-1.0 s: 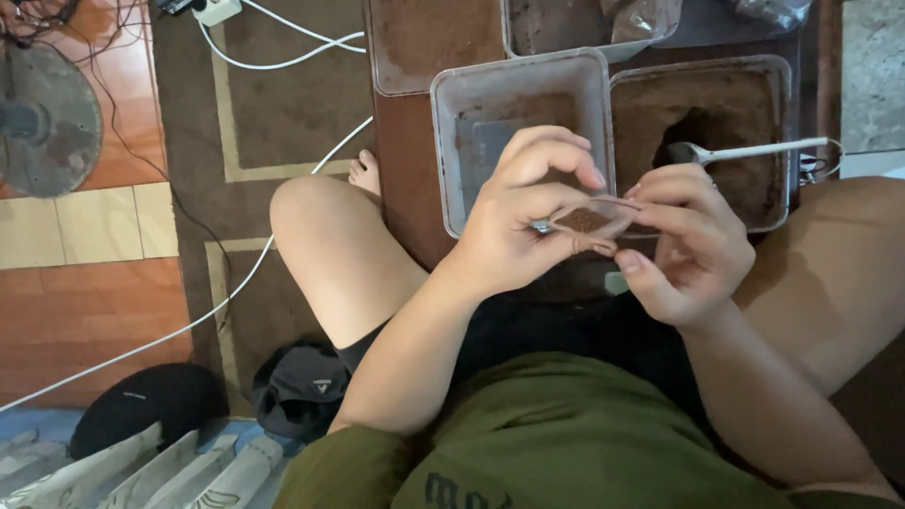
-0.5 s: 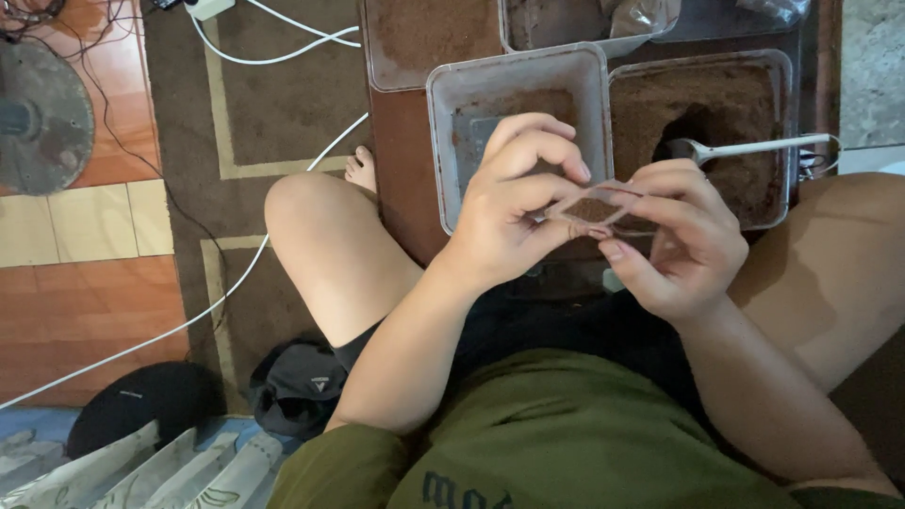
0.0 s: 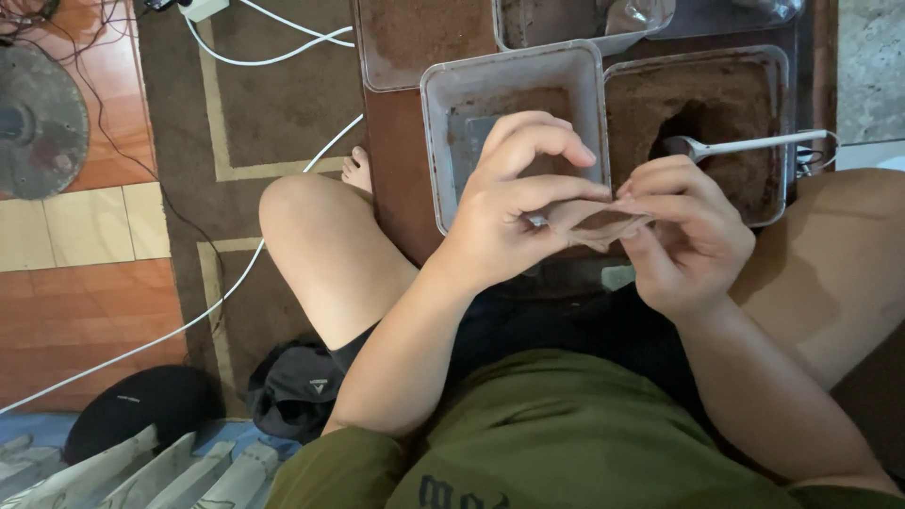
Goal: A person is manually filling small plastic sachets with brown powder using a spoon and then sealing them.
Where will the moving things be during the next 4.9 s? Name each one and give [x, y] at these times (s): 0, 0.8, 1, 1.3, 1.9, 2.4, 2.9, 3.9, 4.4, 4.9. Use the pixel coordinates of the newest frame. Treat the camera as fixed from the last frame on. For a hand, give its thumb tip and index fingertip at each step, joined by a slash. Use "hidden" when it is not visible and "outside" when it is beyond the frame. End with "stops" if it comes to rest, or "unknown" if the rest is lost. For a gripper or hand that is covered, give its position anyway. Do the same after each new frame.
small clear plastic sachet of brown powder: [600, 223] [597, 217] [592, 205] [632, 198] [638, 207] [616, 190] [618, 196] [612, 210] [611, 203] [619, 205]
left hand: [607, 216]/[607, 190] [611, 220]/[604, 176] [587, 202]/[601, 175] [610, 224]/[605, 186] [608, 226]/[598, 193] [611, 221]/[579, 216] [604, 210]/[586, 216] [582, 215]/[604, 188] [585, 214]/[600, 200] [607, 221]/[606, 173]
right hand: [624, 218]/[621, 203] [607, 230]/[623, 196] [597, 223]/[615, 201] [626, 203]/[637, 192] [620, 198]/[637, 193] [618, 211]/[616, 203] [622, 212]/[622, 214] [612, 219]/[619, 178] [600, 214]/[602, 194] [615, 202]/[637, 192]

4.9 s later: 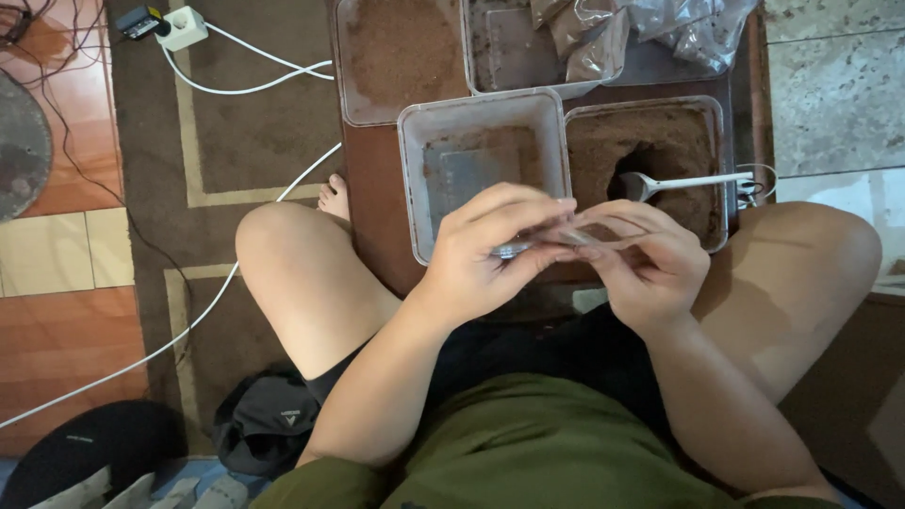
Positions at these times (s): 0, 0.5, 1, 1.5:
left hand: [573, 250]/[569, 208] [557, 239]/[566, 211] [559, 242]/[563, 207] [567, 241]/[564, 205]
right hand: [580, 233]/[598, 224] [569, 242]/[589, 220] [568, 249]/[585, 218] [563, 228]/[585, 213]

